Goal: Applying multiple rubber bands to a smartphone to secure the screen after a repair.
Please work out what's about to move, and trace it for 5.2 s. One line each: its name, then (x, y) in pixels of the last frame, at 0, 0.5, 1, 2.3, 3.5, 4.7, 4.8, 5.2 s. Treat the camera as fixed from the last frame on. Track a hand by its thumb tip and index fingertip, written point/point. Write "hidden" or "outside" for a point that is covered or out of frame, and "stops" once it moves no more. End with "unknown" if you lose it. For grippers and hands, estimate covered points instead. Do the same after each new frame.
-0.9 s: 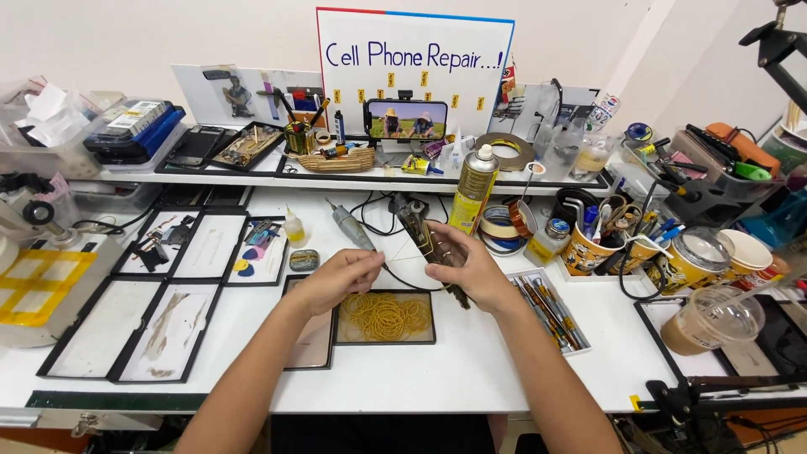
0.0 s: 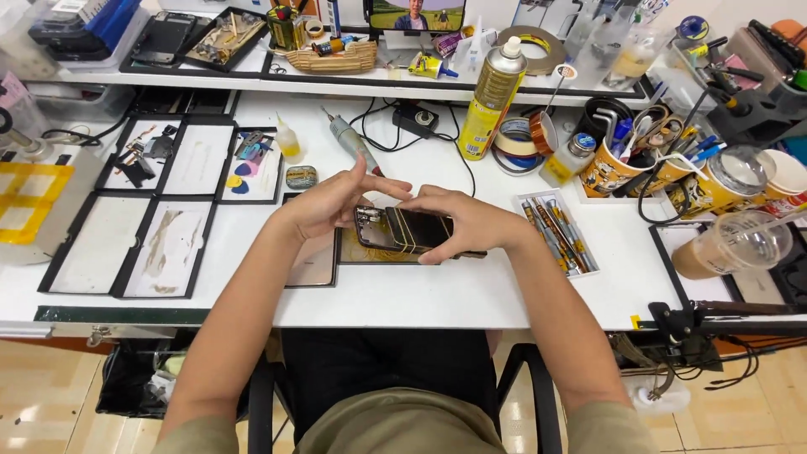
bundle of two smartphones, gold and blue: (414, 232) (421, 179) (429, 149) (413, 169) (408, 160) (424, 192) (425, 196) (436, 193)
yellow rubber band: (395, 226) (415, 171) (428, 146) (404, 158) (395, 187) (417, 162) (418, 169) (430, 165)
left hand: (366, 150)/(406, 193) (410, 191)/(413, 186) (400, 179)/(386, 124) (391, 193)/(384, 133) (391, 170)/(392, 163) (392, 244)/(391, 229) (393, 242)/(394, 233) (392, 232)/(394, 226)
right hand: (424, 264)/(400, 208) (409, 214)/(429, 160) (418, 189)/(454, 136) (410, 209)/(431, 143) (433, 189)/(461, 121) (432, 170)/(412, 179) (431, 177)/(417, 180) (439, 173)/(430, 170)

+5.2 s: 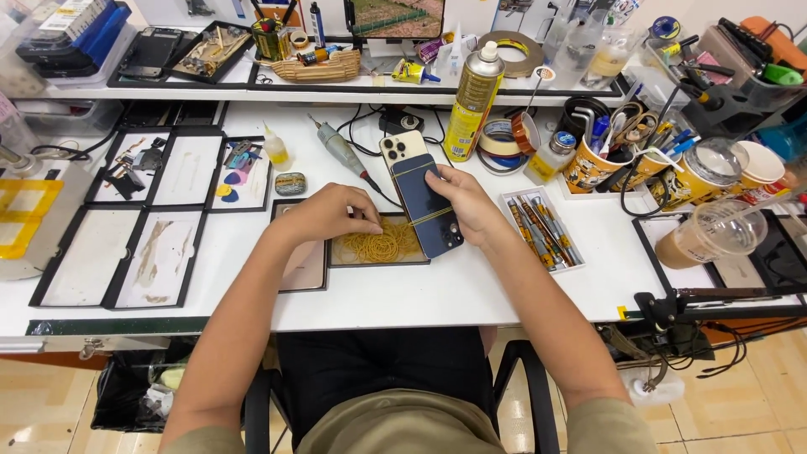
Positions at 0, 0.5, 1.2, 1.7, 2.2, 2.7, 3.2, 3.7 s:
bundle of two smartphones, gold and blue: (421, 194) (411, 209) (400, 198) (398, 182) (394, 207) (391, 226) (399, 198) (427, 154)
yellow rubber band: (414, 168) (397, 191) hidden hidden hidden hidden hidden hidden
yellow rubber band: (378, 231) (325, 165) (377, 195) (384, 178) (378, 202) (373, 216) (381, 195) (409, 179)
left hand: (379, 234)/(381, 228) (337, 152)/(326, 144) (377, 182)/(374, 192) (355, 154)/(362, 172) (373, 174)/(377, 165) (364, 162)/(394, 169) (346, 157)/(370, 158) (394, 205)/(403, 202)
right hand: (423, 174)/(415, 173) (410, 191)/(403, 181) (388, 221)/(405, 161) (399, 218)/(416, 164) (394, 245)/(393, 177) (398, 264)/(377, 203) (397, 236)/(396, 176) (415, 190)/(445, 137)

